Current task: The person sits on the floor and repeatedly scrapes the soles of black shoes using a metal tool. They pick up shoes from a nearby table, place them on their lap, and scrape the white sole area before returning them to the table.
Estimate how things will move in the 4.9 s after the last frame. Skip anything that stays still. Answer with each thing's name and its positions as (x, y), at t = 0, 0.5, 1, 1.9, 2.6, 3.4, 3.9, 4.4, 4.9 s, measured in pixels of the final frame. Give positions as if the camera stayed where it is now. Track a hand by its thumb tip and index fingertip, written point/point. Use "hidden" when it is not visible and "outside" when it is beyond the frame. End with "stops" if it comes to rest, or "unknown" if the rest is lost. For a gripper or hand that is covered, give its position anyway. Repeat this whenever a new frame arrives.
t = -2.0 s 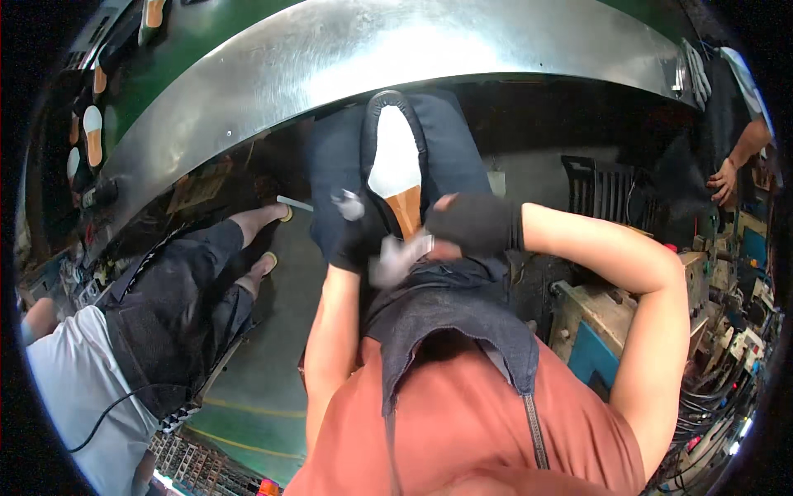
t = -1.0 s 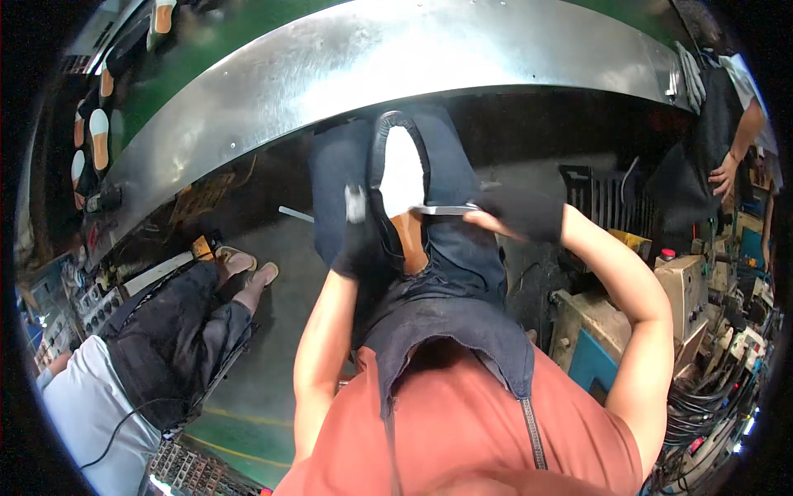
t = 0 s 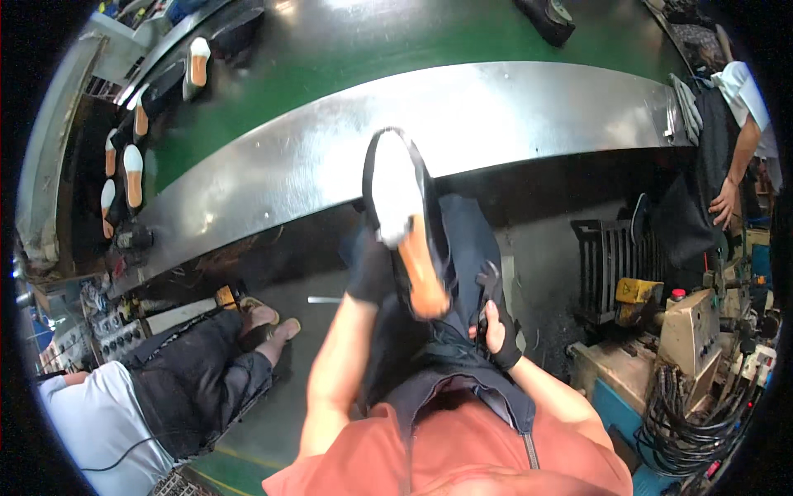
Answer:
black shoe with white and tan sole: (406, 221) outside stops
metal lasting pliers: (486, 301) (467, 258) (463, 259) (412, 215) (474, 151) (477, 126) stops
left hand: (384, 213)/(398, 201) (429, 251)/(436, 240) (382, 293)/(377, 307) (389, 317)/(379, 337) (393, 312)/(380, 329) (385, 316)/(379, 334) (388, 317)/(380, 336) (389, 317)/(381, 334) (387, 314)/(381, 330)
right hand: (490, 303)/(475, 323) (470, 253)/(458, 270) (468, 247)/(454, 278) (425, 209)/(414, 233) (473, 144)/(456, 149) (449, 142)/(447, 157) (465, 139)/(458, 160) (465, 139)/(456, 162) (466, 189)/(467, 196)

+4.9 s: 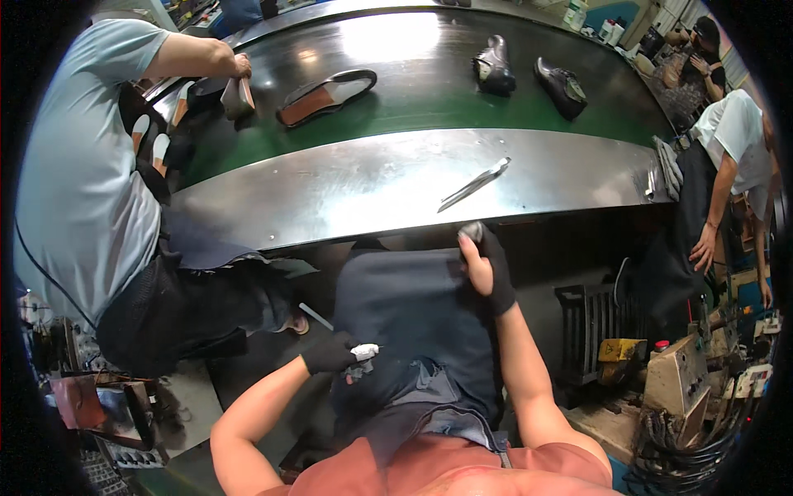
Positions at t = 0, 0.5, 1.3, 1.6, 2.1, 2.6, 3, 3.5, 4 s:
metal lasting pliers: (476, 184) (476, 184) (476, 184) (476, 184) (476, 184) (469, 173) (483, 175) (458, 328) (423, 327)
black shoe with white and tan sole: (326, 98) (326, 98) (351, 79) (317, 120) (411, 345) (394, 303) (382, 292) (392, 295) (415, 290)
left hand: (375, 351)/(366, 368) (385, 313)/(387, 318) (340, 116)/(318, 108) (284, 185)/(284, 167) (417, 354)/(416, 314) (416, 299)/(412, 267) (409, 295)/(404, 264) (411, 285)/(409, 263) (410, 285)/(420, 281)
right hand: (463, 237)/(463, 244) (452, 299)/(465, 285) (437, 266)/(441, 255) (445, 268)/(454, 259) (475, 181)/(474, 202) (456, 160)/(492, 167) (489, 204)/(504, 197) (474, 344)/(454, 345) (427, 348)/(420, 358)

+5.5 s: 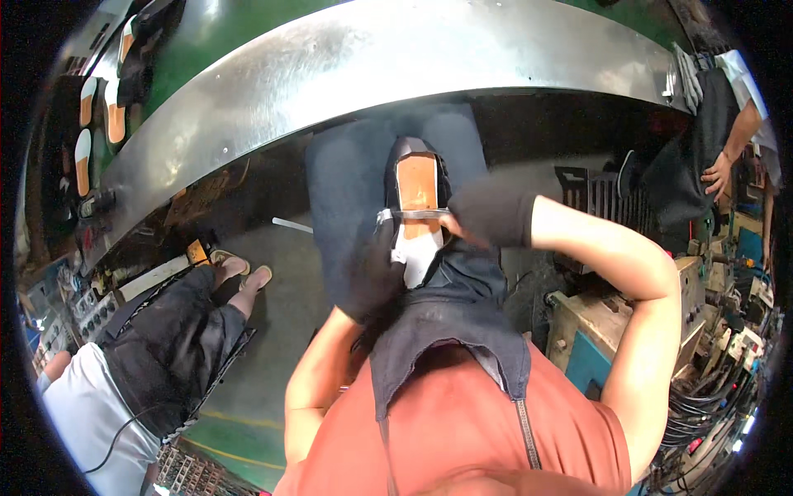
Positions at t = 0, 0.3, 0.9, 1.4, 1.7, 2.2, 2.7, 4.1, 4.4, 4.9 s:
metal lasting pliers: (424, 215) (444, 222) (437, 242) (429, 250) (427, 239) (406, 291) (426, 275) (391, 315) (434, 207) (415, 240)
black shoe with white and tan sole: (418, 208) (414, 203) (407, 206) (407, 205) (401, 199) (415, 203) (414, 202) (386, 187) (406, 193) (406, 192)
left hand: (391, 252)/(386, 214) (400, 208)/(383, 187) (425, 263)/(384, 230) (391, 251)/(395, 243) (408, 234)/(404, 226) (422, 263)/(406, 241) (430, 275)/(412, 244) (384, 224)/(369, 207) (373, 202)/(395, 196) (417, 225)/(382, 178)
right hand: (447, 228)/(467, 220) (459, 218)/(482, 242) (456, 249)/(463, 249) (447, 259)/(458, 250) (451, 255)/(472, 244) (437, 303)/(453, 284) (441, 283)/(458, 267) (422, 287)/(423, 268) (450, 228)/(468, 230) (448, 257)/(457, 239)

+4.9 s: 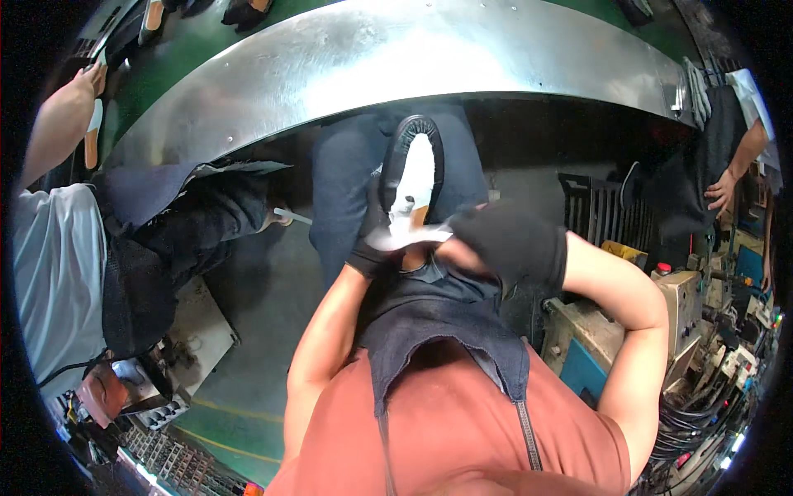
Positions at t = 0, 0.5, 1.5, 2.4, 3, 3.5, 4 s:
metal lasting pliers: (419, 236) (442, 230) (418, 220) (487, 214) (483, 204) (482, 200) (429, 136)
black shoe with white and tan sole: (413, 188) (413, 192) (405, 198) (392, 200) (287, 203) (331, 199) (386, 209)
left hand: (422, 222)/(390, 174) (425, 251)/(404, 189) (429, 249)/(407, 195) (408, 235)/(394, 204) (275, 201)/(284, 178) (345, 230)/(339, 205) (399, 251)/(387, 217)
right hand: (450, 254)/(460, 237) (455, 249)/(470, 233) (435, 260)/(447, 235) (486, 224)/(480, 239) (489, 208)/(472, 232) (479, 201)/(466, 225) (394, 187)/(410, 177)

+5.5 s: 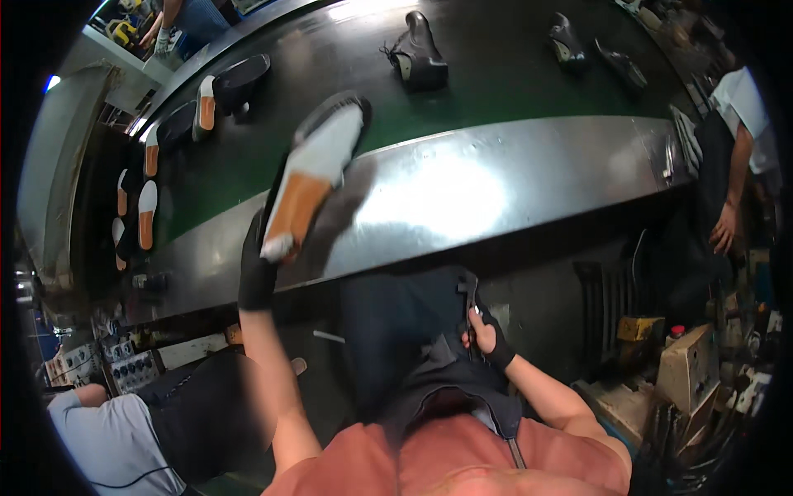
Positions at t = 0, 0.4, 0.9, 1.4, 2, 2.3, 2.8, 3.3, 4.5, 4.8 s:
metal lasting pliers: (472, 310) (507, 327) (431, 342) (432, 387) (437, 350) (440, 329) (452, 340) (467, 339) (461, 360) (450, 374)
black shoe with white and tan sole: (313, 176) (395, 386) (418, 362) (406, 385) (413, 396) (416, 337) (429, 351) (431, 341) stops
left hand: (290, 237)/(279, 213) (400, 363)/(389, 327) (378, 282)/(416, 284) (391, 362)/(418, 343) (386, 368)/(405, 336) (423, 335)/(395, 310) (422, 367)/(414, 340) (432, 331)/(406, 306) (439, 382)/(408, 357) (430, 382)/(426, 362)
right hand: (473, 308)/(463, 337) (505, 343)/(490, 362) (444, 350)/(422, 362) (434, 405)/(426, 393) (453, 433)/(442, 410) (449, 336)/(448, 356) (467, 351)/(480, 344) (487, 352)/(507, 341) (474, 374)/(483, 370) (464, 385)/(476, 374)

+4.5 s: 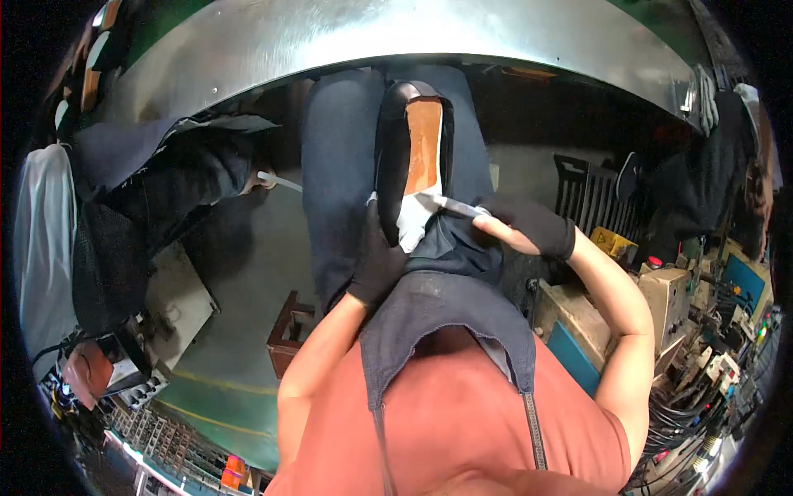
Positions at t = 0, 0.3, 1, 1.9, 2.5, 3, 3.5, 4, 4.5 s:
metal lasting pliers: (456, 206) (437, 225) (472, 221) (439, 197) (532, 208) (429, 198) (378, 296) (426, 210) (463, 198)
black shoe with white and tan sole: (415, 164) (422, 165) (422, 166) (427, 161) (347, 192) (421, 159) (389, 151) (420, 157) (416, 160)
left hand: (419, 236)/(383, 199) (410, 233)/(405, 208) (406, 226)/(407, 209) (429, 236)/(408, 192) (364, 182)/(313, 122) (393, 176)/(430, 176) (381, 178)/(360, 152) (424, 175)/(404, 135) (383, 147)/(415, 148)
right hand: (474, 225)/(480, 225) (455, 241)/(467, 231) (483, 242)/(493, 239) (451, 213)/(456, 217) (533, 223)/(522, 238) (454, 209)/(477, 205) (424, 291)/(430, 276) (470, 240)/(483, 225) (478, 220)/(483, 220)

